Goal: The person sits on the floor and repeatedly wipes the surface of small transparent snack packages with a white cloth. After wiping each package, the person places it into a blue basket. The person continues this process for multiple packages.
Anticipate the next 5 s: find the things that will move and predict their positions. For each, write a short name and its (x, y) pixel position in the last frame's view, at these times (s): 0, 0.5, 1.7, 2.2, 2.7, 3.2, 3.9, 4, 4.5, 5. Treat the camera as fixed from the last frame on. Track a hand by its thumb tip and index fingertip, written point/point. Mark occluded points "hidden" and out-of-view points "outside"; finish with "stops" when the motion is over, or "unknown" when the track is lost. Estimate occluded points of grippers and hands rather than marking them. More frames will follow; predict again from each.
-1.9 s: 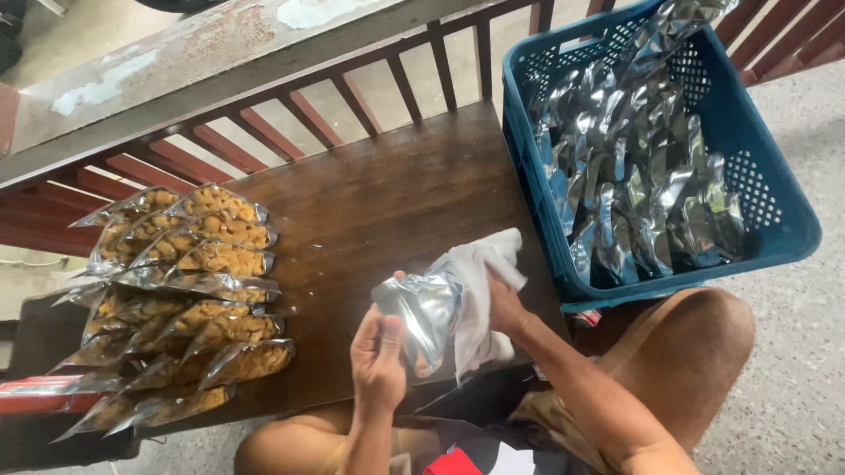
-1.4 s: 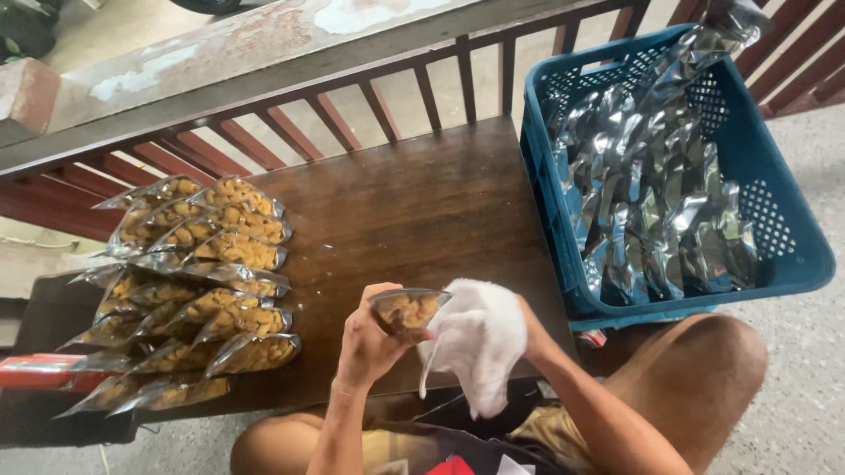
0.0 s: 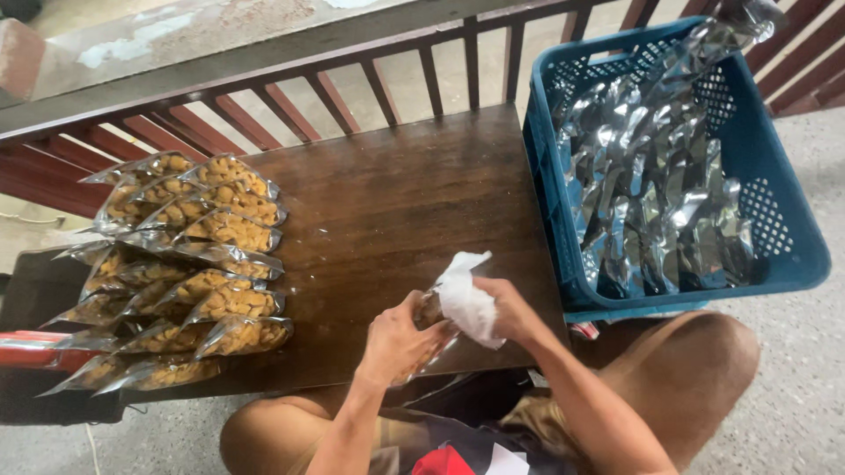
white cloth: (467, 300) (470, 309) (470, 324) (478, 314) (468, 323) (465, 317) (500, 293) (548, 282) (749, 264) (708, 246)
clear and silver snack pouch: (429, 323) (424, 292) (431, 321) (410, 331) (406, 343) (398, 336) (343, 241) (304, 218) (291, 183) (291, 183)
clear and silver snack pouch: (720, 37) (720, 37) (720, 37) (720, 37) (720, 37) (720, 37) (720, 37) (720, 37) (720, 37) (736, 13)
left hand: (451, 325)/(427, 309) (414, 277)/(415, 291) (416, 288)/(418, 289) (452, 303)/(449, 299) (445, 305)/(443, 294) (439, 298)/(437, 294) (370, 246)/(336, 240) (331, 216)/(281, 218) (407, 180)/(414, 183) (737, 18)/outside
right hand: (462, 310)/(453, 288) (458, 295)/(453, 280) (460, 313)/(450, 298) (469, 300)/(467, 287) (469, 309)/(466, 288) (454, 301)/(453, 289) (520, 268)/(523, 247) (559, 249)/(563, 231) (751, 217)/(768, 205) (702, 213)/(711, 197)

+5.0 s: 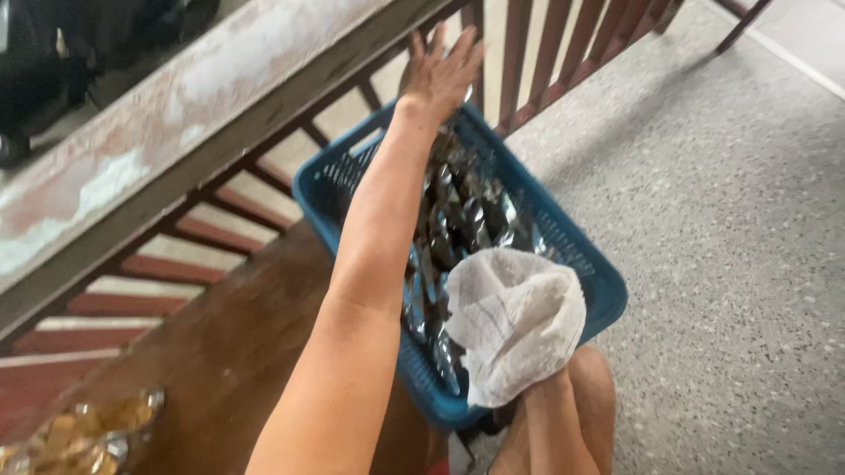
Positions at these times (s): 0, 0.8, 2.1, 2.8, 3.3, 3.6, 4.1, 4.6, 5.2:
white cloth: (515, 321) outside outside outside (341, 474) outside outside outside outside
clear and silver snack pouch: (449, 73) outside outside outside outside outside outside outside outside
left hand: (452, 77)/(479, 41) outside outside outside outside outside outside outside outside
right hand: (493, 293)/(501, 263) (334, 467)/(322, 434) outside outside (334, 474)/(324, 472) outside outside/(328, 467) outside/(317, 469) outside

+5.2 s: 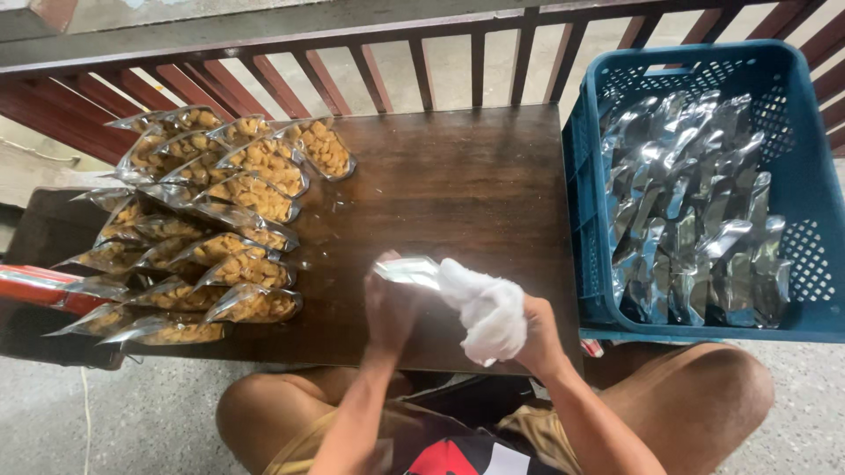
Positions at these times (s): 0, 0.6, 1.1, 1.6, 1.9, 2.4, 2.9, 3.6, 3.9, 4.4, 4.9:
white cloth: (487, 313) (683, 281) (775, 295) (769, 285) (745, 285) (729, 321) (515, 291) (514, 293) (495, 322) (486, 284) (504, 306)
clear and silver snack pouch: (407, 281) (300, 182) (313, 182) stops
clear and silver snack pouch: (623, 277) (636, 275) (647, 274) (642, 273) (676, 268) (516, 296) (497, 290) (511, 283) (495, 305) (476, 301) (471, 296)
left hand: (422, 288)/(401, 265) (338, 194)/(309, 188) (624, 277)/(627, 277) (631, 261)/(635, 253) (637, 250)/(643, 240) (471, 269)/(473, 281) (470, 292)/(473, 301) (458, 303)/(460, 308) (482, 329)/(464, 246) (477, 312)/(464, 273) (479, 298)/(455, 274)
right hand: (488, 316)/(485, 298) (704, 259)/(710, 243) (800, 268)/(810, 251) (773, 255)/(771, 234) (755, 262)/(749, 237) (746, 278)/(747, 244) (484, 306)/(488, 268) (492, 291)/(514, 248) (480, 333)/(470, 302) (486, 309)/(485, 291) (494, 299)/(490, 288)

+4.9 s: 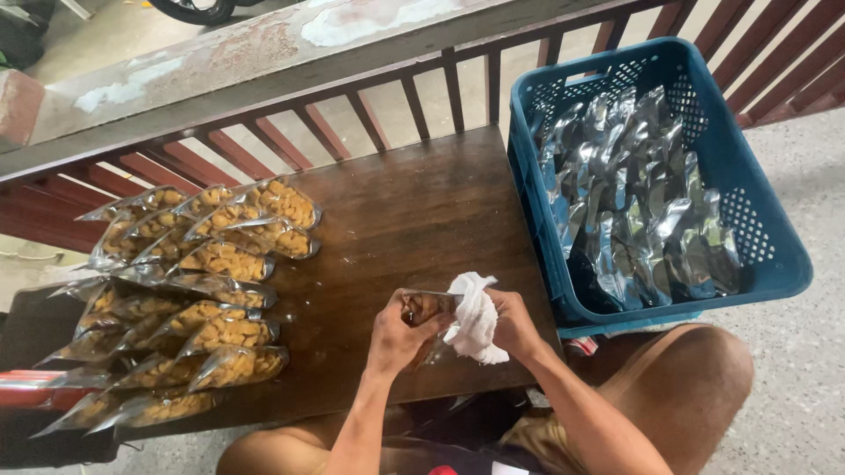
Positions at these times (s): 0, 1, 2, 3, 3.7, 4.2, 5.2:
white cloth: (474, 318) (469, 328) (469, 325) (560, 273) (741, 259) (568, 274) (509, 302)
clear and silver snack pouch: (426, 314) (420, 320) (401, 337) (266, 256) (282, 254) stops
clear and silver snack pouch: hidden hidden hidden hidden (612, 228) (543, 223) (464, 296)
left hand: (445, 314)/(423, 295) (435, 307)/(435, 299) (442, 311)/(436, 302) (303, 252)/(277, 263) (610, 223)/(610, 216) (545, 258)/(560, 232) (456, 318)/(467, 311)
right hand: (463, 312)/(458, 302) (459, 325)/(458, 299) (466, 313)/(459, 293) (553, 247)/(555, 234) (718, 234)/(740, 227) (536, 289)/(555, 253) (468, 296)/(463, 269)

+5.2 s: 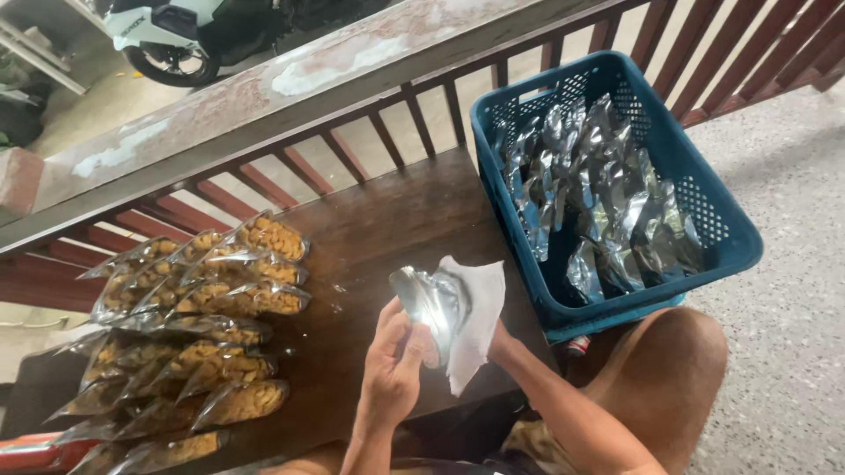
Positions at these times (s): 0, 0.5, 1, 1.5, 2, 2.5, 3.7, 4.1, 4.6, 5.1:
white cloth: (475, 314) (458, 345) (462, 337) (464, 329) (455, 337) (456, 337) (443, 338) (531, 278) (729, 275) (608, 258)
clear and silver snack pouch: (429, 310) (385, 323) (408, 337) (416, 322) (409, 327) (397, 340) (305, 339) (255, 317) (267, 311) (267, 311)
clear and silver snack pouch: (584, 273) (584, 273) (584, 273) (584, 273) (584, 273) (584, 273) (584, 273) (590, 269) (598, 263) (540, 218)
left hand: (422, 330)/(434, 324) (413, 333)/(369, 301) (428, 344)/(393, 330) (393, 307)/(384, 295) (409, 309)/(413, 316) (429, 320)/(424, 315) (324, 332)/(279, 329) (279, 313)/(239, 333) (596, 259)/(607, 257) (529, 237)/(523, 244)
right hand: (437, 311)/(432, 288) (435, 347)/(422, 330) (433, 331)/(429, 318) (447, 314)/(436, 306) (433, 335)/(422, 321) (443, 333)/(449, 327) (436, 327)/(429, 309) (520, 249)/(521, 230) (714, 229)/(734, 218) (573, 245)/(594, 213)

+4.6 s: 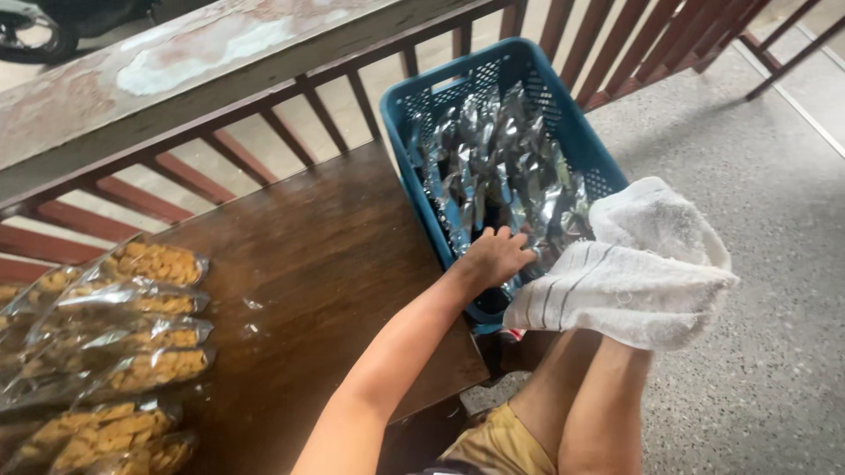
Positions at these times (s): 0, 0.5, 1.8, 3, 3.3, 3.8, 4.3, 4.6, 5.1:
white cloth: (636, 270) (521, 281) (343, 373) (371, 403) (374, 346) (358, 348) (372, 358) (370, 369) (376, 363)
clear and silver snack pouch: (518, 264) (446, 240) (307, 324) (318, 365) (317, 372) (334, 369) (331, 356) (326, 358) (319, 374)
left hand: (516, 260)/(526, 256) (437, 265)/(432, 271) (308, 367)/(318, 348) (324, 380)/(293, 322) (319, 377)/(286, 349) (344, 382)/(317, 348) (318, 346)/(318, 350) (318, 341)/(326, 345) (349, 355)/(344, 349)
right hand: (621, 225)/(638, 211) (484, 269)/(503, 231) (341, 388)/(324, 335) (360, 408)/(337, 380) (352, 372)/(341, 350) (358, 356)/(346, 343) (366, 365)/(351, 342) (365, 352)/(344, 347) (370, 364)/(363, 349)

